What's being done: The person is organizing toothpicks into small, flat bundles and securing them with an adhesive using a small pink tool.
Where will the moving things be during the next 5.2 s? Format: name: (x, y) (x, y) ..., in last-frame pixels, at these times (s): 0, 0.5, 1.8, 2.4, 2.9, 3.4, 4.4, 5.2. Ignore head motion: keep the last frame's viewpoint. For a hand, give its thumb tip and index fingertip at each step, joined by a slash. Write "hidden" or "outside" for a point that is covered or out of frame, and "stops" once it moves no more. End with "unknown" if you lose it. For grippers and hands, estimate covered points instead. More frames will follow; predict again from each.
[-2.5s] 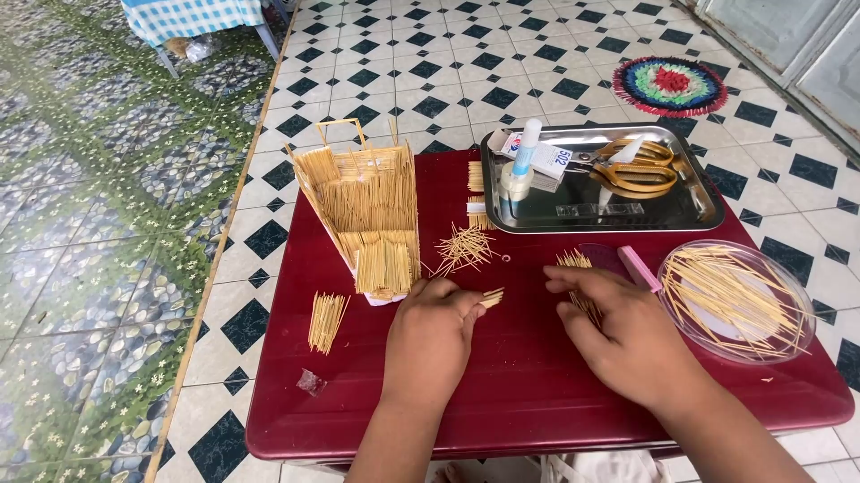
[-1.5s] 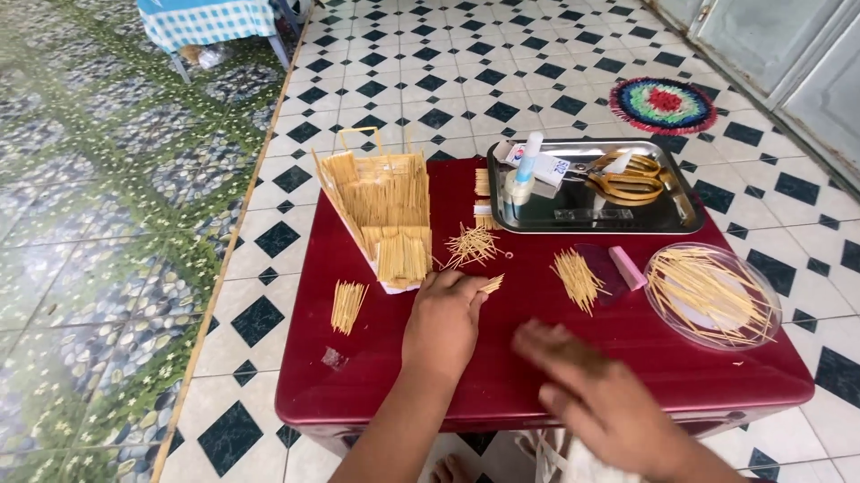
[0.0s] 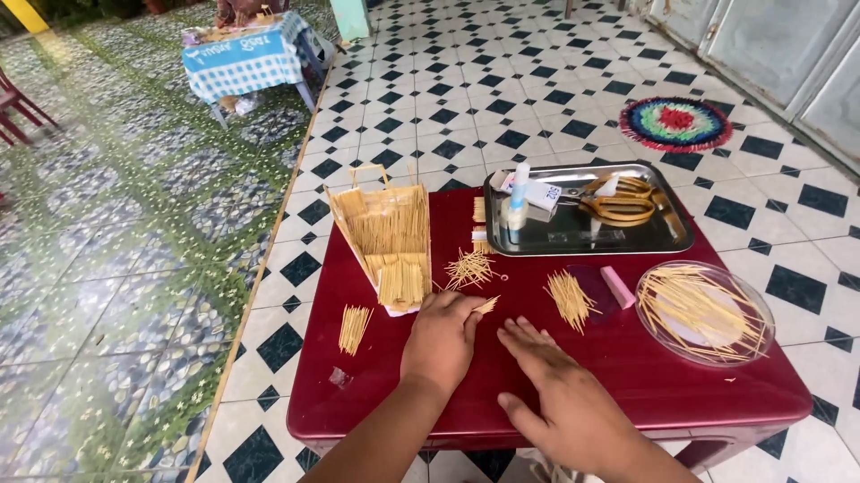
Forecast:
small toothpick bundle: (486, 306) (489, 305) (486, 304) (486, 304) (488, 303) (494, 313) (495, 328) (499, 325)
left hand: (475, 313)/(484, 302) (477, 313)/(486, 305) (474, 314)/(483, 303) (476, 311)/(482, 301) (476, 311)/(487, 303) (489, 327)/(491, 315) (490, 362)/(484, 311) (507, 350)/(493, 319)
right hand: (500, 395)/(499, 332) (495, 406)/(492, 345) (502, 412)/(474, 376) (521, 357)/(533, 320) (475, 452)/(457, 440) (566, 306)/(553, 307) (517, 343)/(512, 321) (517, 331)/(510, 314)

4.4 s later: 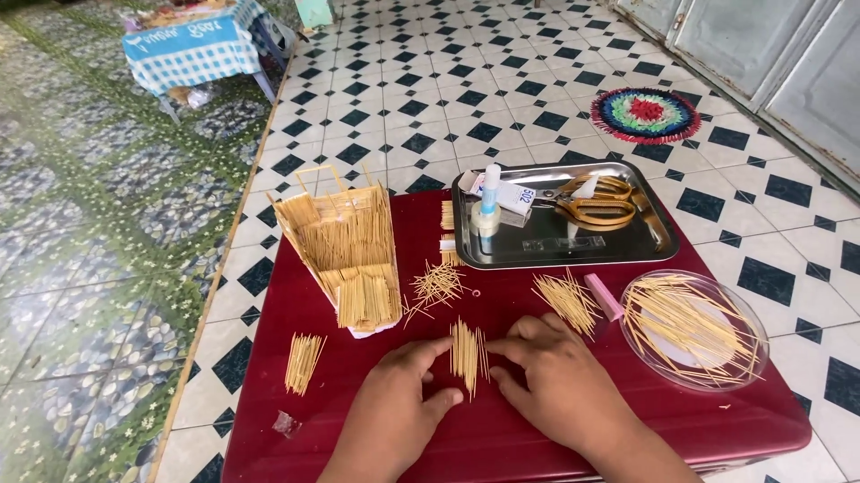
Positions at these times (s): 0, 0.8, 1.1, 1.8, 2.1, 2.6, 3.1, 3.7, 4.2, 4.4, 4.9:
small pink tool: (603, 297) (603, 297) (603, 297) (599, 288) (589, 290) (583, 296) (566, 305) (530, 317) stops
small toothpick bundle: (568, 302) (568, 302) (568, 302) (568, 302) (568, 302) (568, 302) (568, 302) (568, 302) (550, 303) (547, 303) (543, 309)
left hand: (462, 399)/(454, 337) (481, 382)/(465, 345) (479, 377)/(452, 329) (454, 367)/(411, 325) (451, 365)/(410, 327) (452, 366)/(416, 329) (452, 367)/(418, 331) (453, 367)/(419, 333) (453, 365)/(426, 333) stops
right hand: (492, 372)/(486, 345) (492, 359)/(483, 339) (495, 356)/(489, 322) (591, 288)/(623, 287) (578, 293)/(598, 303) (579, 308)/(594, 304) (553, 316)/(573, 318) (587, 303)/(583, 288) (571, 304)/(598, 284) (567, 303)/(594, 283) (594, 291)/(584, 280)

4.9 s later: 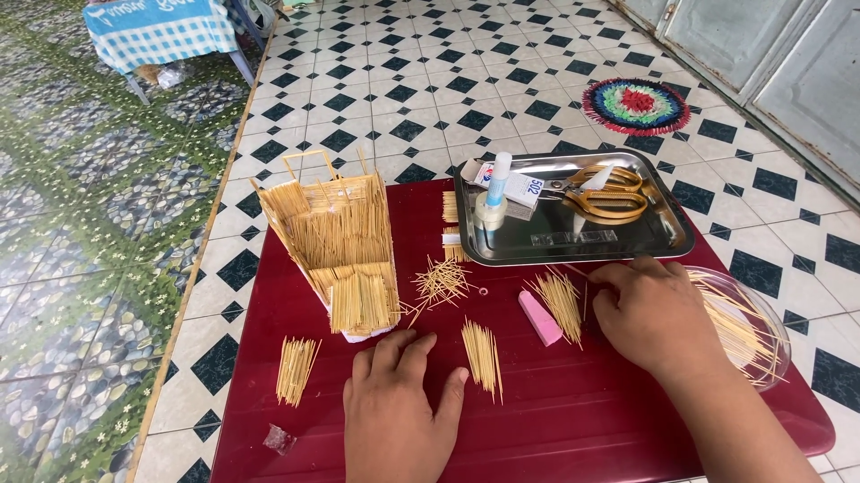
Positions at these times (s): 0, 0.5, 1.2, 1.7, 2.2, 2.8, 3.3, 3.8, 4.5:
right hand: (606, 289)/(594, 277) (598, 299)/(589, 295) (590, 286)/(590, 289) (596, 287)/(605, 300) (583, 277)/(588, 285) (587, 292)/(595, 297) (592, 289)/(605, 299) (587, 296)/(608, 307) (595, 294)/(604, 288)

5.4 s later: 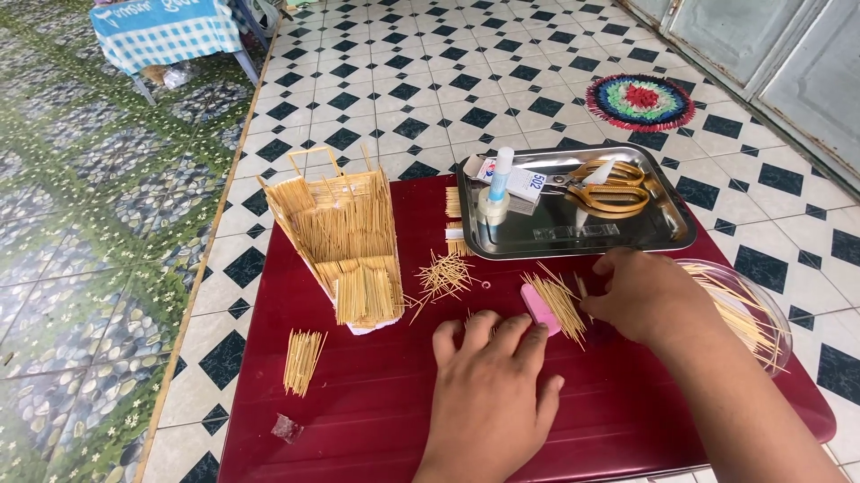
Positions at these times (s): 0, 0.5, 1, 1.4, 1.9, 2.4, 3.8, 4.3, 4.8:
translucent plastic piece: (593, 326) (593, 326) (590, 321) (593, 320) (591, 318) (587, 309) (612, 306) stops
left hand: (561, 378)/(541, 328) (567, 380)/(550, 330) (568, 380)/(554, 331) (568, 380)/(554, 330) (567, 380)/(554, 331) (580, 371)/(554, 321) (594, 331)/(552, 285) (588, 334)/(556, 277) (598, 339)/(557, 289)
right hand: (582, 303)/(597, 274) (586, 294)/(592, 278) (590, 290)/(582, 279) (584, 285)/(576, 291) (580, 282)/(575, 294) (581, 277)/(577, 280) (597, 276)/(589, 275) (602, 273)/(598, 269) (605, 274)/(595, 273)

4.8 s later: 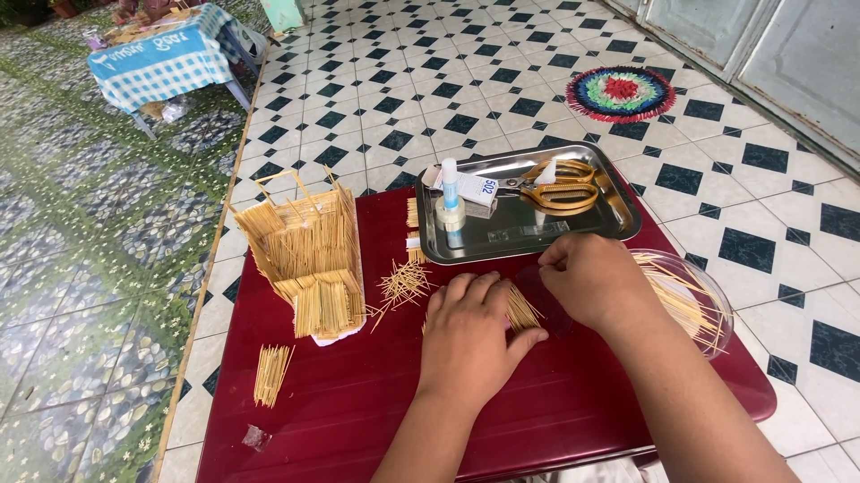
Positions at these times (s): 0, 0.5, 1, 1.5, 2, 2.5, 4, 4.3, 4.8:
small pink tool: hidden (502, 326) (503, 322) (498, 319) (492, 315) (498, 303) (482, 289) stops
small toothpick bundle: (521, 309) (516, 307) (515, 309) (517, 308) (508, 290) stops
translucent plastic piece: (546, 298) (537, 298) (538, 301) (540, 301) (542, 299) (544, 297) (541, 294) (518, 310) (475, 344)
left hand: (544, 333)/(506, 288) (529, 337)/(502, 293) (536, 339)/(499, 279) (533, 333)/(507, 278) (504, 347)/(483, 303) (500, 335)/(493, 296) (398, 356)/(393, 324) (415, 360)/(411, 333) (438, 366)/(415, 314)
right hand: (548, 270)/(543, 269) (538, 272)/(533, 272) (539, 272)/(540, 269) (540, 272)/(538, 268) (544, 272)/(539, 270) (546, 273)/(544, 268) (549, 267)/(547, 259) (529, 282)/(523, 275) (480, 321)/(482, 300)

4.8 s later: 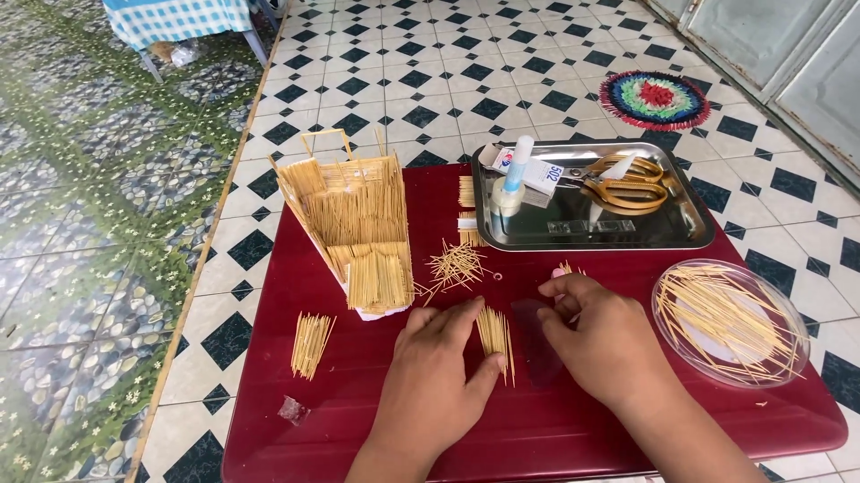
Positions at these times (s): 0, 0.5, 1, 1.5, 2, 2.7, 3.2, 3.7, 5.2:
small toothpick bundle: (496, 339) (500, 343) (495, 345) (498, 350) (498, 350) (497, 349) (497, 350) stops
translucent plastic piece: (535, 338) (531, 342) (523, 348) (535, 351) (487, 298) (484, 299) (496, 303) (508, 293) (480, 323)
left hand: (502, 358)/(479, 300) (494, 353)/(495, 297) (474, 343)/(490, 299) (475, 349)/(490, 305) (474, 326)/(465, 284) (467, 329)/(455, 290) (482, 339)/(478, 307) (479, 343)/(478, 306) (470, 337)/(474, 302)
right hand: (545, 314)/(545, 294) (540, 320)/(536, 304) (530, 323)/(527, 311) (539, 326)/(530, 316) (500, 307)/(487, 290) (501, 317)/(489, 297) (505, 319)/(493, 297) (531, 296)/(522, 291) (503, 326)/(488, 311)

